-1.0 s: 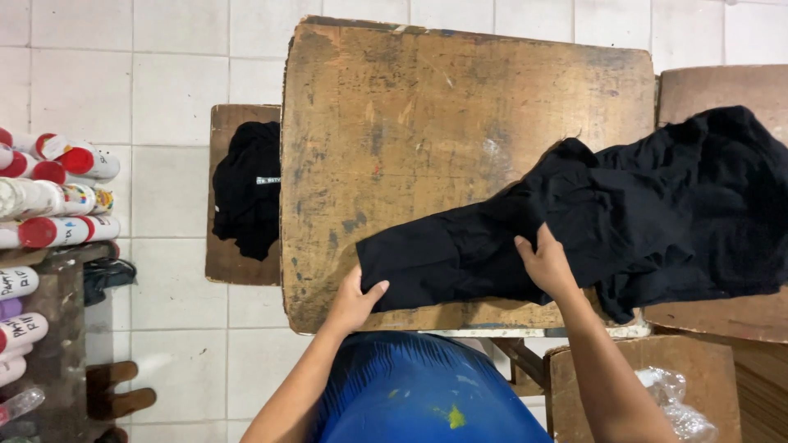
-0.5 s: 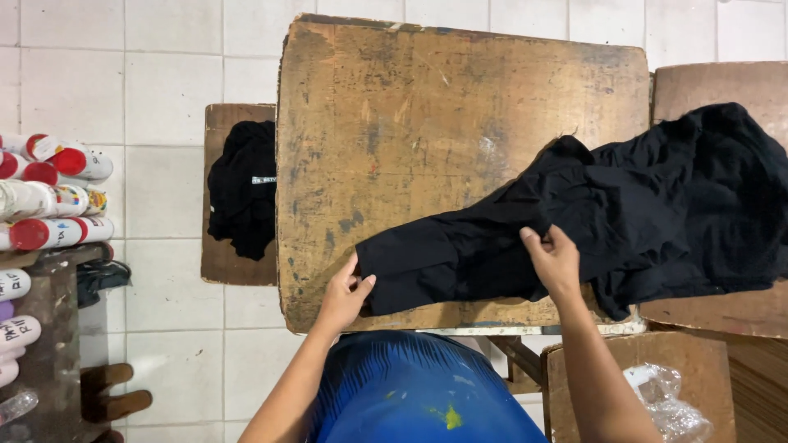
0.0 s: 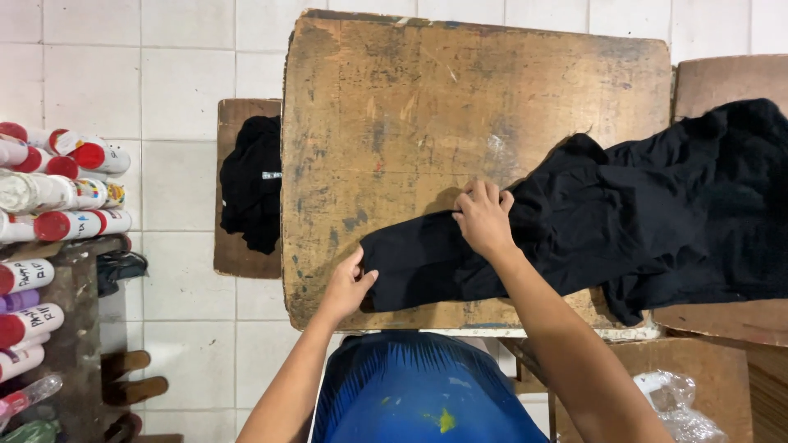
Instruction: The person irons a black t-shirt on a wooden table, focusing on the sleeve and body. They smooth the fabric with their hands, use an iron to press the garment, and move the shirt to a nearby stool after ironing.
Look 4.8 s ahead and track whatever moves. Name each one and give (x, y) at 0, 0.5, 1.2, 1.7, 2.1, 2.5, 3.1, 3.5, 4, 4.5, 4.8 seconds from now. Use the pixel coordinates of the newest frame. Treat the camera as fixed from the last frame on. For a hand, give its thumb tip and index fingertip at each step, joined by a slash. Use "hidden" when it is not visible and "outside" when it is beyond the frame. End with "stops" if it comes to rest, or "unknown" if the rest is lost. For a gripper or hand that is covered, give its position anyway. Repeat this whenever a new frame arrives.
left hand: (372, 271)/(359, 246) (373, 283)/(351, 250) (385, 309)/(391, 301) (394, 276)/(389, 286) (396, 280)/(391, 284) (374, 284)/(370, 284) (370, 297)/(367, 288) (370, 297)/(367, 284) (385, 298)/(382, 276) (376, 306)/(372, 277) (373, 310)/(368, 279)
right hand: (458, 216)/(463, 211) (410, 301)/(407, 261) (402, 286)/(408, 283) (394, 293)/(397, 288) (449, 278)/(445, 250) (455, 278)/(451, 247) (456, 278)/(449, 246) (455, 283)/(447, 251) (436, 285)/(427, 257) (425, 288)/(418, 259) (422, 292)/(414, 261)

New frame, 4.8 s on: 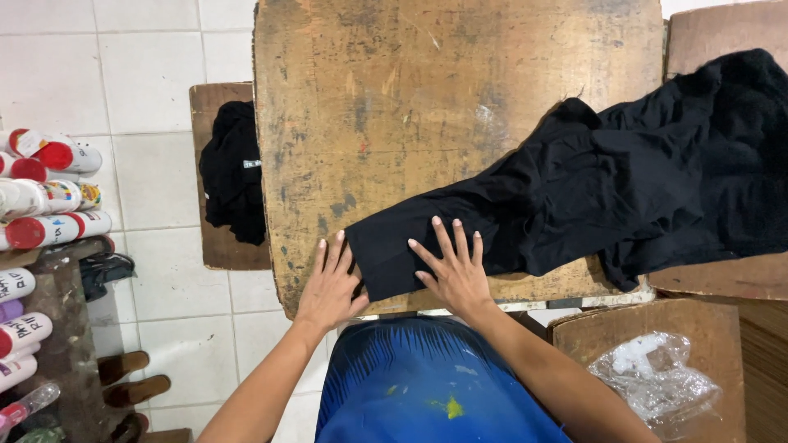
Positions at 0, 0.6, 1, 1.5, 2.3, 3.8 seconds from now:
black t-shirt: (590, 188) (581, 190) (580, 187) (581, 188) (578, 197) (577, 203)
left hand: (370, 296)/(362, 265) (393, 280)/(394, 244) (400, 261)/(390, 219) (385, 295)/(355, 227) (388, 298)/(369, 252) (369, 293)/(354, 236)
right hand: (418, 274)/(408, 243) (404, 281)/(401, 241) (403, 268)/(402, 224) (395, 278)/(388, 236) (391, 292)/(394, 244) (365, 300)/(366, 257)

